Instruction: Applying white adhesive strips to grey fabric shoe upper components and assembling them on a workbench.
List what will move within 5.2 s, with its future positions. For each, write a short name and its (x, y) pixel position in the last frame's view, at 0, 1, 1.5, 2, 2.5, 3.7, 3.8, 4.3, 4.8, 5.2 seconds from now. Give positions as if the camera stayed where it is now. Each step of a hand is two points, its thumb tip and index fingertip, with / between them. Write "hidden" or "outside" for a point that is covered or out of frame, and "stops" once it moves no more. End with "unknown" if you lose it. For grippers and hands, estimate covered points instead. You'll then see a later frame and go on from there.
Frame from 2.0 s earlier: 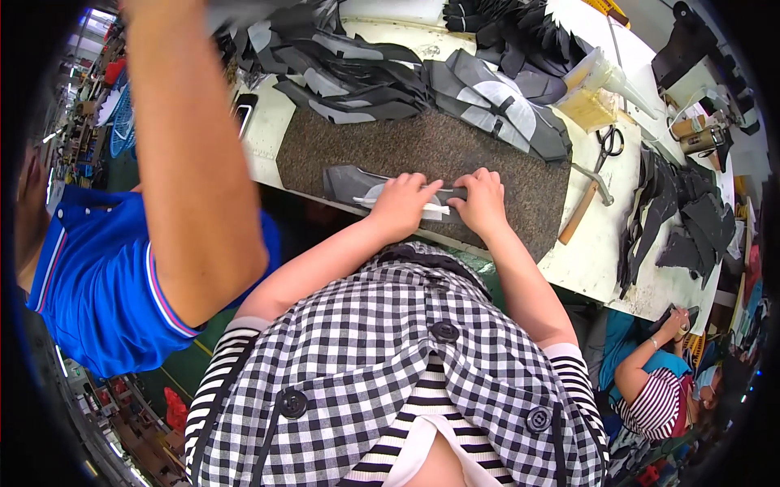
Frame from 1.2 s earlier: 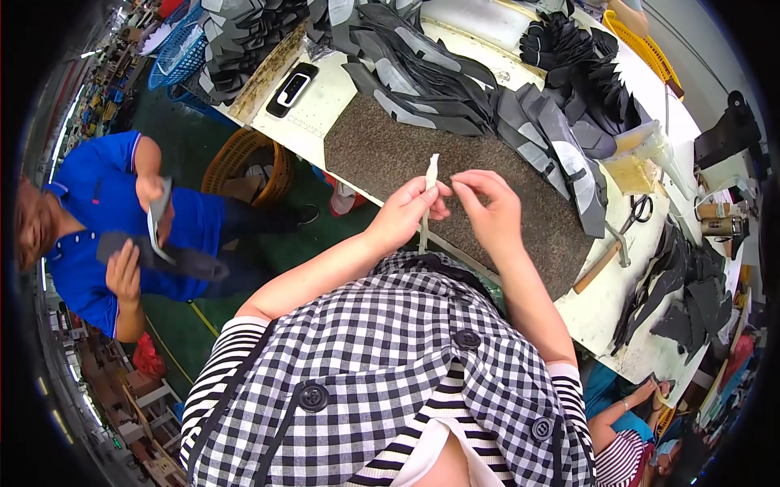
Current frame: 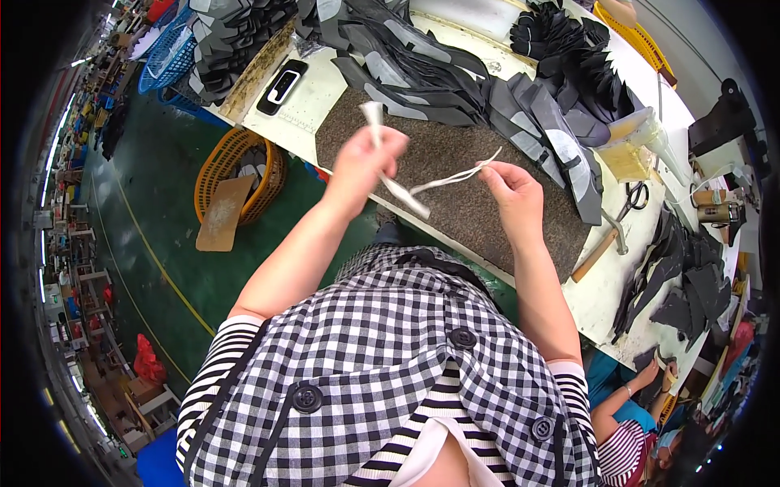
bundle of white adhesive strips: (383, 164) (440, 178) (440, 174) (444, 174) (425, 165) (388, 129) (365, 147) (381, 179) stops
thin white adhesive strip: (463, 174) (479, 158) (476, 156) (482, 162) (476, 156) hidden hidden hidden hidden (444, 182)
left hand: (400, 145)/(404, 144) (474, 164)/(473, 165) (474, 165)/(473, 166) (477, 170)/(473, 172) (432, 139)/(440, 143) (403, 134)/(409, 131) (383, 151)/(395, 146) (404, 182)/(421, 165) (401, 182)/(421, 165) (404, 181)/(426, 162)
right hand: (484, 171)/(483, 169) (481, 166)/(481, 160) (488, 171)/(487, 163) (486, 176)/(487, 168) (490, 154)/(487, 152) (477, 213)/(474, 209) (490, 209)/(489, 205) (430, 164)/(434, 168) (430, 167)/(433, 168) (468, 201)/(471, 205)

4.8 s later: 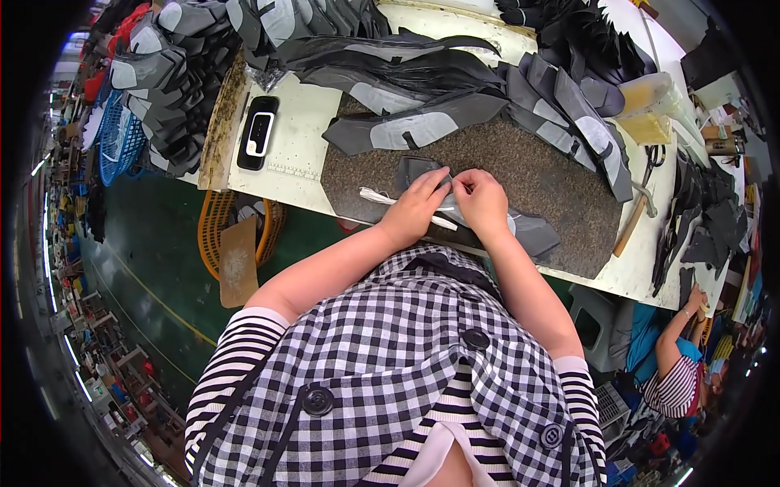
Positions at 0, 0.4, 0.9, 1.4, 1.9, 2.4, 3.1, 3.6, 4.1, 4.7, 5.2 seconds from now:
bundle of white adhesive strips: (408, 208) (410, 208) (416, 208) (467, 221) (468, 218) (377, 128) (390, 89) (440, 178) (446, 197) (448, 194) (407, 218)
grey fabric shoe upper piece: (479, 212) (474, 212) (476, 214) (475, 213) (477, 211) (510, 201) (567, 192) stops
grey fabric shoe upper piece: (414, 127) (414, 127) (414, 127) (414, 127) (414, 127) (422, 124) (409, 228) (493, 226) stops
left hand: (432, 206)/(448, 183) (436, 205)/(455, 179) (441, 206)/(464, 185) (494, 228)/(523, 214) (493, 228)/(518, 211) (395, 124)/(407, 114) (400, 91)/(410, 84) (465, 189)/(466, 182) (484, 197)/(487, 200) (473, 175)/(475, 178) (426, 217)/(440, 197)
right hand: (458, 182)/(460, 181) (508, 211)/(511, 213) (524, 217)/(526, 219) (560, 215)/(563, 212) (535, 211)/(539, 208) (505, 227)/(525, 179) (484, 246)/(481, 236) (525, 231)/(531, 221) (497, 190)/(494, 189) (523, 195)/(516, 191) (484, 201)/(486, 201)

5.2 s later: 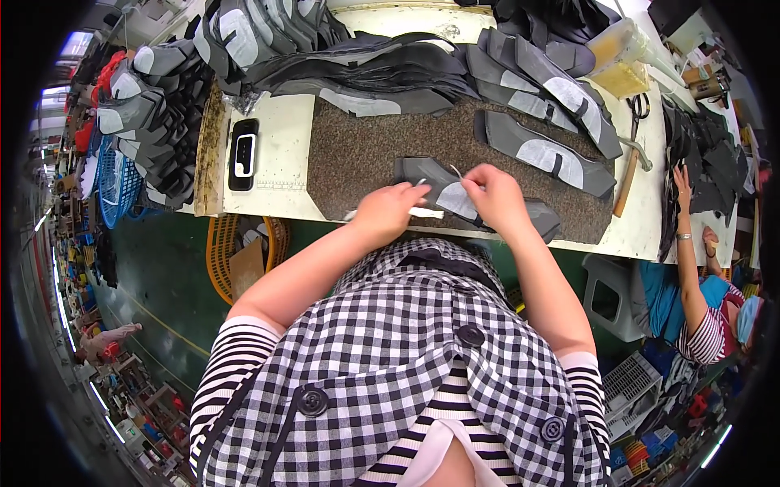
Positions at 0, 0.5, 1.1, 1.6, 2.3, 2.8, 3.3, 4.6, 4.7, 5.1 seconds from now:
bundle of white adhesive strips: (394, 212) (408, 216) (412, 210) (413, 209) (477, 206) (409, 169) (434, 176) (311, 73) (348, 65) (232, 4)
grey fabric shoe upper piece: (470, 202) (470, 202) (473, 201) (474, 202) (474, 201) (490, 205) (542, 143) stops
thin white adhesive strip: (457, 173) (440, 172) (469, 181) (484, 187) (475, 183) hidden hidden hidden hidden hidden
thin white adhesive strip: hidden hidden hidden hidden hidden hidden (454, 180) (469, 157) (460, 163) (468, 175)
left hand: (412, 208)/(423, 186) (425, 207)/(437, 188) (438, 198)/(450, 171) (439, 199)/(454, 175) (502, 217)/(524, 199) (423, 130)/(444, 134) (444, 139)/(474, 144) (339, 74)/(329, 63) (364, 64)/(358, 48) (264, 25)/(254, 11)
right hand: (467, 182)/(470, 182) (453, 179)/(457, 179) (490, 188)/(495, 187) (525, 204)/(527, 206) (560, 202)/(562, 200) (494, 232)/(498, 181) (450, 173)/(451, 170) (473, 116)/(473, 114) (428, 106)/(427, 101) (430, 84)/(431, 78)

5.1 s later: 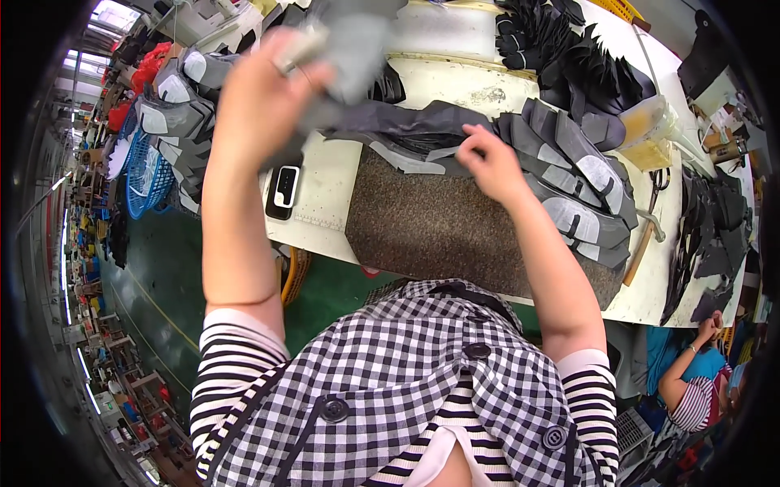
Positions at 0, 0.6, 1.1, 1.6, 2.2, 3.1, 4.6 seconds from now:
bundle of white adhesive strips: (296, 51) (415, 235) (386, 258) (415, 258) (416, 256) (475, 271) (467, 247)
grey fabric shoe upper piece: (351, 55) (473, 271) (480, 263) (479, 261) (480, 262) (471, 259) (571, 189)
thin white adhesive strip: (495, 240) (501, 252) hidden hidden (476, 242) (478, 247) hidden
left hand: (329, 83)/(317, 63) (441, 260)/(443, 234) (397, 255)/(405, 239) (446, 258)/(449, 238) (449, 257)/(460, 235) (502, 285)/(516, 262) (493, 236)/(497, 246)
right hand: (470, 149)/(472, 144) (517, 256)/(520, 252) (519, 250)/(523, 250) (472, 246)/(478, 246) (496, 254)/(501, 255) (522, 266)/(528, 271) (506, 244)/(504, 221)

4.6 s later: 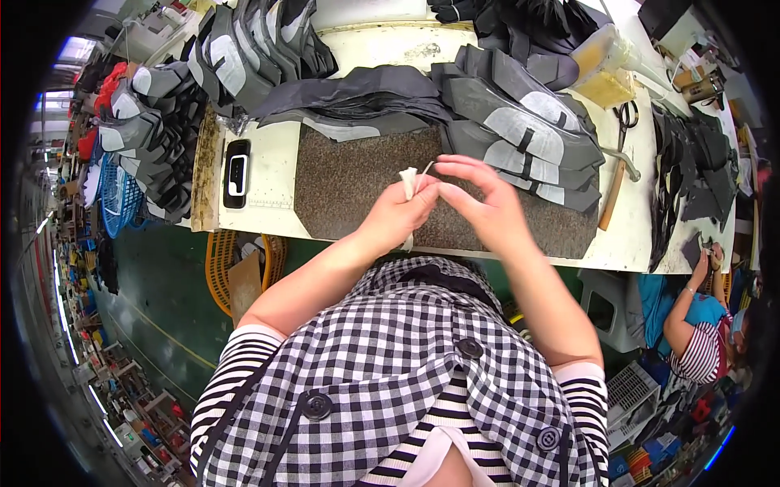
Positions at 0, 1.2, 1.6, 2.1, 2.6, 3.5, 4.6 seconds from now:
bundle of white adhesive strips: (408, 201) (324, 129) (352, 156) (260, 153) (349, 157) (313, 222) (369, 231)
grey fabric shoe upper piece: hidden hidden hidden hidden hidden (267, 224) (460, 227)
stack of grey fabric shoe upper pieces: (350, 103) (355, 136) (347, 127) (319, 127) (335, 137) (375, 110) (375, 110)
thin white adhesive strip: (428, 168) (439, 161) (415, 167) (376, 151) (382, 163) (393, 183) hidden
left hand: (434, 187)/(442, 198) (347, 128)/(354, 125) (383, 168)/(387, 141) (264, 115)/(269, 120) (376, 148)/(371, 147) (332, 210)/(326, 206) (388, 233)/(411, 215)
right hand: (447, 193)/(443, 168) (421, 129)/(422, 125) (410, 130)/(413, 128) (360, 113)/(357, 111) (395, 144)/(402, 139) (391, 163)/(399, 163) (515, 216)/(512, 215)

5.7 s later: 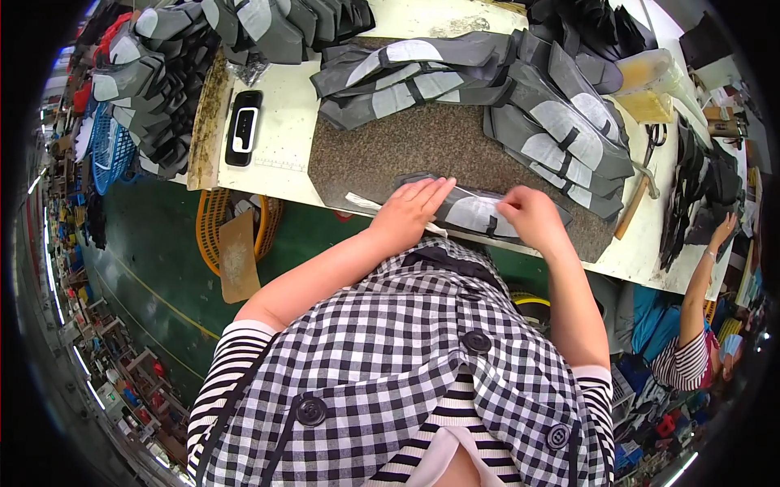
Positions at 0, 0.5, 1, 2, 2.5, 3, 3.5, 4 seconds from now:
bundle of white adhesive strips: (396, 214) (403, 213) (465, 223) (422, 176) (429, 166) (429, 145) (430, 156) (356, 41)
grey fabric shoe upper piece: (484, 214) (488, 215) (485, 212) (569, 142) stops
thin white adhesive strip: (475, 194) (491, 196) (497, 195) hidden hidden hidden hidden hidden
thin white adhesive strip: hidden hidden hidden hidden (454, 156) (468, 140) (462, 131) hidden
left hand: (431, 217)/(449, 187) (438, 216)/(454, 186) (500, 228)/(520, 203) (446, 170)/(455, 167) (434, 144)/(439, 145) (452, 142)/(455, 137) (454, 153)/(453, 153) (393, 57)/(381, 56)
right hand: (500, 206)/(506, 207) (531, 206)/(533, 207) (539, 202)/(548, 201) (512, 175)/(519, 153) (470, 159)/(473, 152) (467, 153)/(466, 149) (463, 143)/(462, 140) (556, 62)/(553, 67)

